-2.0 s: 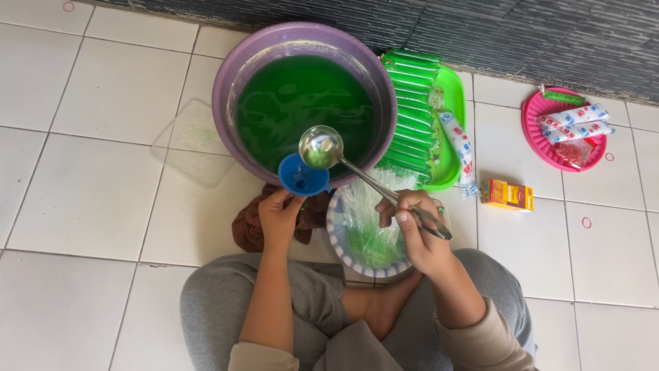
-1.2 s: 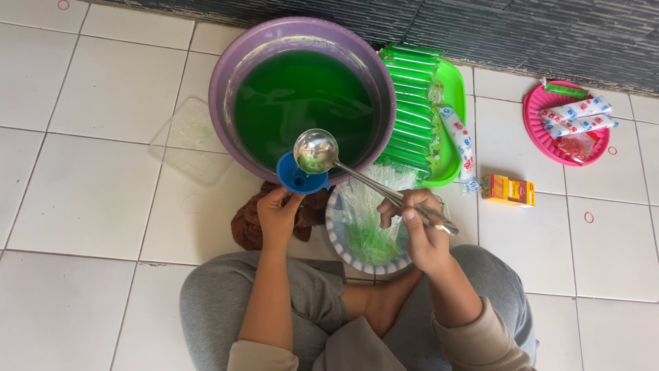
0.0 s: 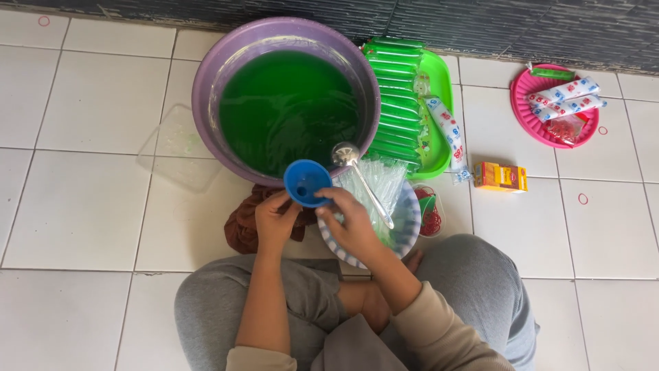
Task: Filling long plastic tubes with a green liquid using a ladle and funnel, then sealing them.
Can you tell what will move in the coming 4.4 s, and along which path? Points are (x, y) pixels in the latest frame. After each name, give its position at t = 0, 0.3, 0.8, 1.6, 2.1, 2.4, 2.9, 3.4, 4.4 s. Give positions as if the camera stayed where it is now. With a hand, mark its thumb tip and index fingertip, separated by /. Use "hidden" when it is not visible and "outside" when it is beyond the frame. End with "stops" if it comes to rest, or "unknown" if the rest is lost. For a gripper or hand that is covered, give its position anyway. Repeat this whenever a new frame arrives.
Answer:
blue plastic funnel: (307, 183) (349, 203) (356, 216) (367, 238) stops
long plastic tube: hidden (296, 201) (300, 209) (339, 256) (390, 333) (373, 284) (352, 239) (352, 242) (352, 250)
left hand: (304, 197)/(302, 187) (299, 192)/(298, 184) (299, 203)/(301, 195) (339, 249)/(345, 248) (425, 325)/(415, 327) (377, 245)/(380, 253) (350, 222)/(344, 227) (375, 243)/(368, 245) (351, 230)/(350, 233)
right hand: (316, 212)/(317, 192) (362, 217)/(358, 208) (303, 200)/(296, 191) (333, 245)/(322, 245) (408, 292)/(365, 233) (361, 282)/(344, 285) (344, 251)/(357, 238) (372, 224)/(371, 224) (438, 216)/(437, 215)

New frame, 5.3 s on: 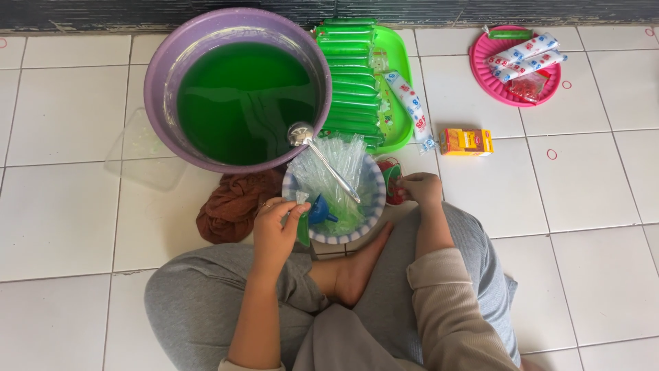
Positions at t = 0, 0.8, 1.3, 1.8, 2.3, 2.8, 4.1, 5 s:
long plastic tube: (303, 224) (303, 222) (302, 222) (320, 247) (304, 214) (312, 218) (323, 231) (346, 211)
left hand: (302, 206)/(306, 208) (303, 205)/(307, 209) (304, 203)/(308, 207) (314, 210)/(319, 214) (306, 212)/(316, 214) (307, 211)/(314, 215) (317, 228)/(307, 246) (302, 216)/(303, 237)
right hand: (398, 184)/(399, 182) (405, 178)/(406, 178) (360, 189)/(357, 187) (324, 232)/(308, 225) (316, 230)/(327, 212) (330, 270)/(313, 250) (323, 247)/(324, 244) (296, 288)/(302, 263)

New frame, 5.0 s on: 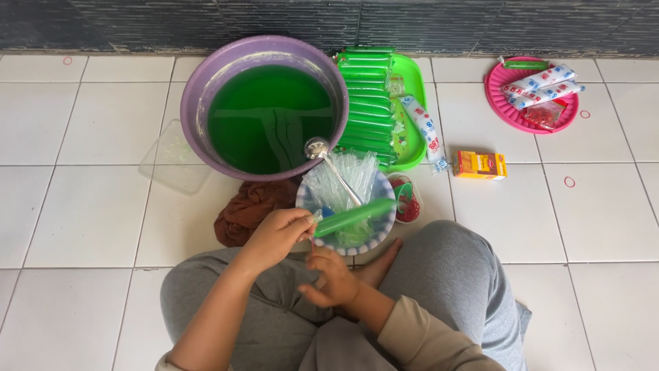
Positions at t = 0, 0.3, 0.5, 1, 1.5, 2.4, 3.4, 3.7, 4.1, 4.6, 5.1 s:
long plastic tube: (352, 216) (353, 265) (321, 236) (343, 244) (315, 270) (272, 219) (289, 223) (286, 227) (282, 226) (294, 213) (383, 105)
left hand: (311, 218)/(310, 238) (313, 228)/(315, 247) (315, 230)/(318, 247) (301, 234)/(302, 249) (304, 269)/(306, 278) (255, 206)/(269, 206) (292, 222)/(292, 219) (295, 223)/(297, 221) (293, 220)/(293, 219) (286, 210)/(285, 207) (295, 202)/(295, 200)
right hand: (301, 290)/(308, 267) (312, 253)/(311, 254) (317, 263)/(321, 268) (313, 249)/(307, 258) (320, 238)/(319, 257) (301, 197)/(289, 203) (298, 217)/(296, 216) (301, 222)/(302, 223) (297, 216)/(294, 216) (294, 222)/(290, 206) (388, 110)/(399, 97)

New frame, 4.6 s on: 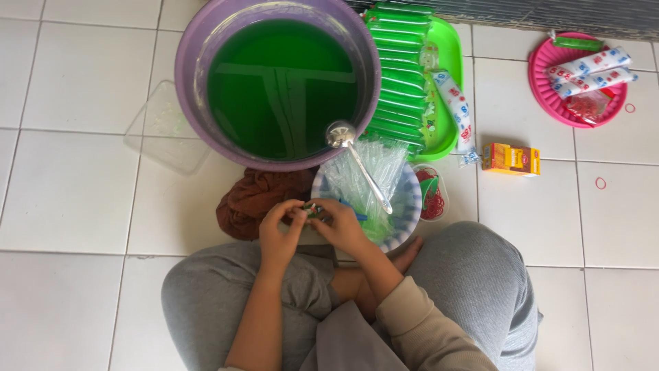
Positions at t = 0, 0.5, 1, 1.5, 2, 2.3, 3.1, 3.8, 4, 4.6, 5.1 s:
blue plastic funnel: (356, 215) (356, 215) (356, 215) (356, 215) (356, 215) (356, 215) (363, 196) (342, 202) (339, 202) (345, 201) (343, 208)
long plastic tube: (312, 210) (421, 86) (394, 112) hidden hidden hidden hidden hidden hidden hidden hidden
long plastic tube: hidden hidden hidden hidden (412, 159) (324, 219) (299, 205) (301, 210) stops
left hand: (304, 209)/(303, 204) (312, 197)/(312, 192) (313, 196)/(313, 192) (324, 209)/(324, 206) (325, 211)/(328, 210) (324, 223)/(328, 199) (301, 201)/(297, 200) (308, 206)/(304, 205) (312, 207)/(305, 207) (317, 209)/(305, 214) (311, 206)/(300, 212)
right hand: (311, 218)/(307, 200) (426, 92)/(442, 78) (393, 118)/(392, 104) (380, 183)/(389, 183) (411, 166)/(415, 171) (330, 212)/(326, 209) (386, 192)/(379, 175) (364, 191)/(359, 176) (362, 191)/(357, 176) (364, 195)/(361, 180) (363, 196)/(357, 182)

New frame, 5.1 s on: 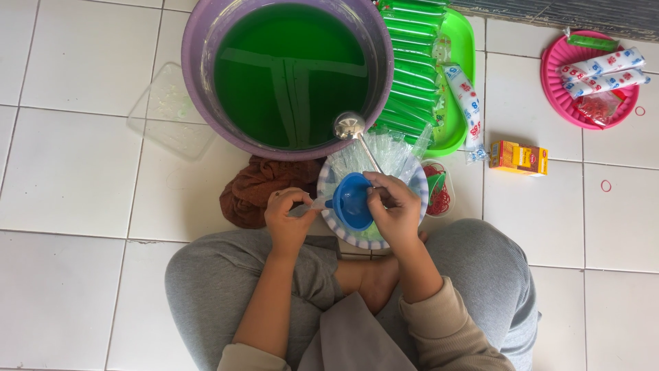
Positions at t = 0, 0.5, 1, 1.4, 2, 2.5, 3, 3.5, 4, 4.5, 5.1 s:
metal ladle: (367, 149) (367, 149) (366, 154) (367, 153) (361, 133) (364, 132) (353, 176) (368, 150) (363, 122) (365, 120) (387, 112)
blue plastic funnel: (353, 201) (347, 204) (309, 216) (315, 194) (303, 188) (296, 182) (299, 179) (296, 158) (275, 168) (280, 161) (299, 142)
long plastic tube: (311, 206) (320, 211) hidden hidden hidden hidden hidden hidden hidden hidden (297, 189)
left hand: (320, 198)/(309, 203) (330, 203)/(328, 199) (303, 198)/(305, 199) (309, 187)/(309, 194) (294, 181)/(297, 204) (288, 179)/(288, 207) (296, 181)/(294, 182) (294, 165)/(293, 164) (277, 172)/(274, 197) (281, 173)/(286, 173) (303, 163)/(300, 157)
right hand: (373, 190)/(369, 175) (368, 191)/(360, 177) (375, 180)/(377, 177) (393, 201)/(396, 192) (382, 159)/(377, 150) (415, 132)/(401, 132) (419, 214)/(402, 207) (457, 252)/(434, 230) (375, 144)/(376, 139) (412, 120)/(400, 117) (488, 103)/(460, 103)

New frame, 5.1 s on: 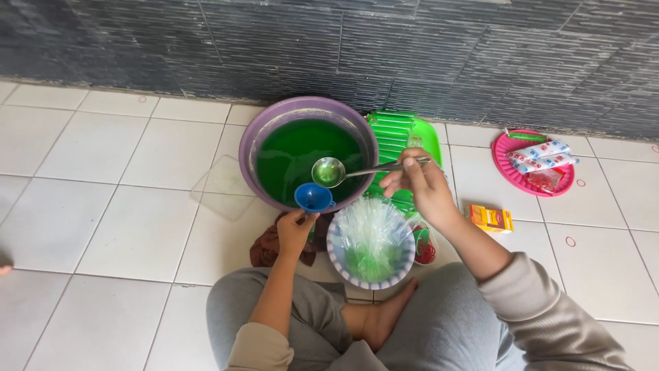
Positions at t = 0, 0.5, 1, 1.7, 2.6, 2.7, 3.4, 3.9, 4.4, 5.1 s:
metal ladle: (366, 171) (361, 189) (355, 185) (354, 187) (337, 177) (335, 174) (355, 187) (358, 175) (339, 175) (360, 215)
blue plastic funnel: (313, 198) (317, 189) (303, 193) (297, 200) (302, 192) (300, 191) (295, 194) (297, 194) (299, 191) (295, 215)
long plastic tube: (311, 231) (321, 225) (307, 222) (303, 223) (306, 218) (305, 218) (303, 218) (304, 218) (305, 219) hidden
left hand: (316, 212)/(314, 209) (326, 207)/(321, 201) (310, 209)/(308, 203) (304, 213)/(303, 207) (309, 206)/(305, 200) (309, 205)/(305, 199) (304, 206)/(303, 205) (304, 206)/(303, 202) (306, 204)/(303, 199) (299, 225)/(301, 230)
right hand: (410, 158)/(398, 160) (396, 232)/(388, 224) (362, 192)/(362, 188) (374, 184)/(370, 185) (368, 210)/(363, 204) (375, 219)/(366, 213) (371, 195)/(367, 195) (396, 183)/(387, 181) (386, 223)/(374, 220) (401, 251)/(397, 248)

